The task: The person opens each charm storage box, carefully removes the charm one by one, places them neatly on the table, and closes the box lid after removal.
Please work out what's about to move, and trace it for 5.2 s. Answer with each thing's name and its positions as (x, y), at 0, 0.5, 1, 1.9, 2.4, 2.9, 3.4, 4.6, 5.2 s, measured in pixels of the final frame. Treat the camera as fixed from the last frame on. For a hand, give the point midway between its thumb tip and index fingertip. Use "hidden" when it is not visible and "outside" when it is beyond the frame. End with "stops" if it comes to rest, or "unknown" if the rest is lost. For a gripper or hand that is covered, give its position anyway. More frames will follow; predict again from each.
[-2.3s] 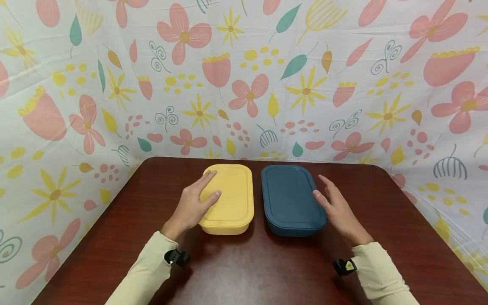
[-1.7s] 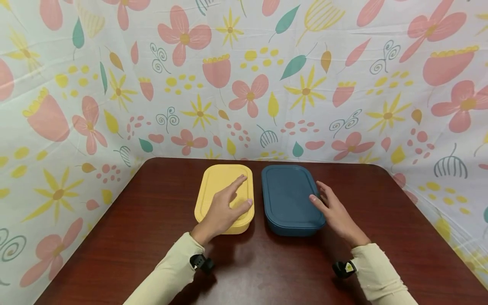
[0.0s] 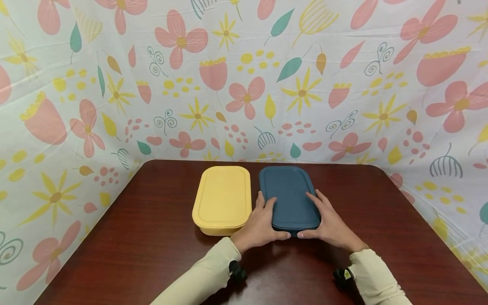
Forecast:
dark blue box lid: (289, 197) (289, 197) (289, 196) (290, 194) (291, 192) (291, 192) (292, 189) (294, 170) (301, 166)
left hand: (291, 215) (290, 213) (290, 211) (290, 207) (289, 203) (289, 202) (289, 197) (281, 171) (277, 165)
right hand: (310, 212) (313, 212) (314, 213) (315, 210) (315, 207) (315, 205) (317, 200) (326, 175) (339, 168)

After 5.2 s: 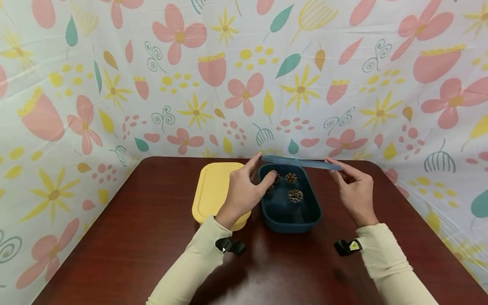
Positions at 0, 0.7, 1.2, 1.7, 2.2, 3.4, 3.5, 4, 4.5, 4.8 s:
dark blue box lid: (300, 163) (301, 171) (295, 182) (296, 187) (306, 185) (360, 185) (363, 186) (360, 194) (357, 196) (356, 198)
left hand: (277, 162) (280, 162) (273, 165) (274, 167) (269, 170) (220, 182) (218, 183) (214, 185) stops
right hand: (337, 165) (344, 159) (326, 168) (321, 175) (332, 175) (386, 178) (387, 178) (381, 184) (378, 186) (380, 191)

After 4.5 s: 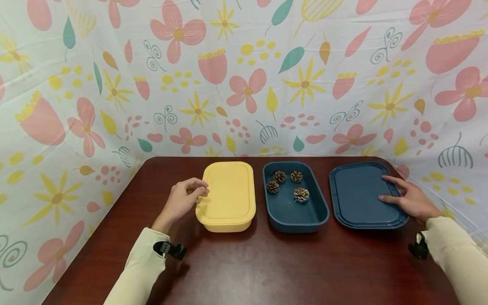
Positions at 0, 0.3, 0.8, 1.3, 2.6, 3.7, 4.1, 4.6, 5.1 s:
left hand: (215, 187) (215, 188) (214, 189) (211, 189) (214, 194) (217, 203) (218, 208) stops
right hand: (388, 184) (390, 189) (395, 194) (401, 197) (358, 170) (302, 176) (284, 184) (252, 204) (245, 205)

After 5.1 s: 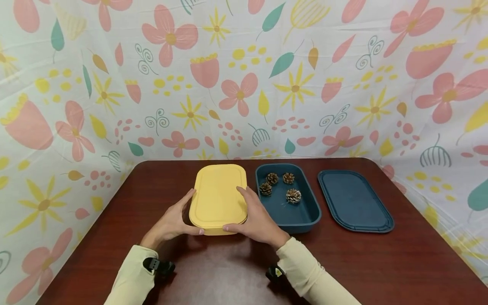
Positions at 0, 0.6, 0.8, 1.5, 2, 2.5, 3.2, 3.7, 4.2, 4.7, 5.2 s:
yellow box lid: (219, 196) (218, 195) (219, 195) (219, 195) (218, 194) (219, 188) (219, 172) (221, 167) (224, 158) (215, 159) (214, 184)
left hand: (208, 209) (208, 211) (207, 211) (206, 208) (206, 206) (206, 198) (203, 176) (198, 169) (196, 157) (189, 154) (195, 171)
right hand: (238, 206) (240, 212) (240, 210) (238, 208) (238, 206) (240, 196) (253, 178) (255, 171) (258, 163) (259, 159) (241, 175)

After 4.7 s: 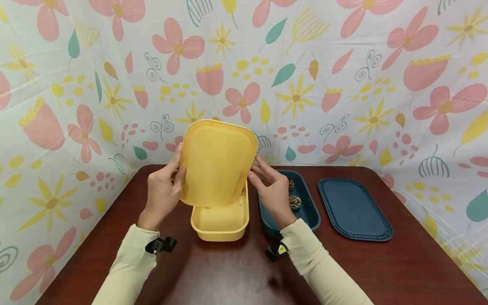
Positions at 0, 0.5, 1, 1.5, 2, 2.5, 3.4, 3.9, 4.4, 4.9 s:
yellow box lid: (217, 163) (217, 187) (214, 194) (192, 197) (167, 199) (159, 202) (155, 210) stops
left hand: (192, 157) (198, 174) (197, 184) (176, 191) (154, 196) (148, 198) (146, 206) (142, 205) (136, 205) (161, 191)
right hand: (260, 164) (243, 179) (241, 184) (248, 185) (259, 187) (264, 189) (267, 190) (269, 192) stops

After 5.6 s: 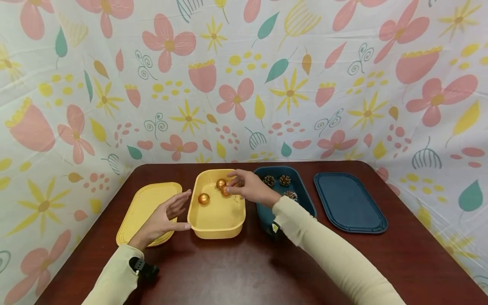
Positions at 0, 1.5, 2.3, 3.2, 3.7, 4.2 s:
gold ball ornament: (204, 199) (204, 199) (203, 197) (201, 190) (204, 195) (208, 212)
right hand: (233, 183) (207, 195) (209, 199) (208, 191) (210, 199) (214, 214)

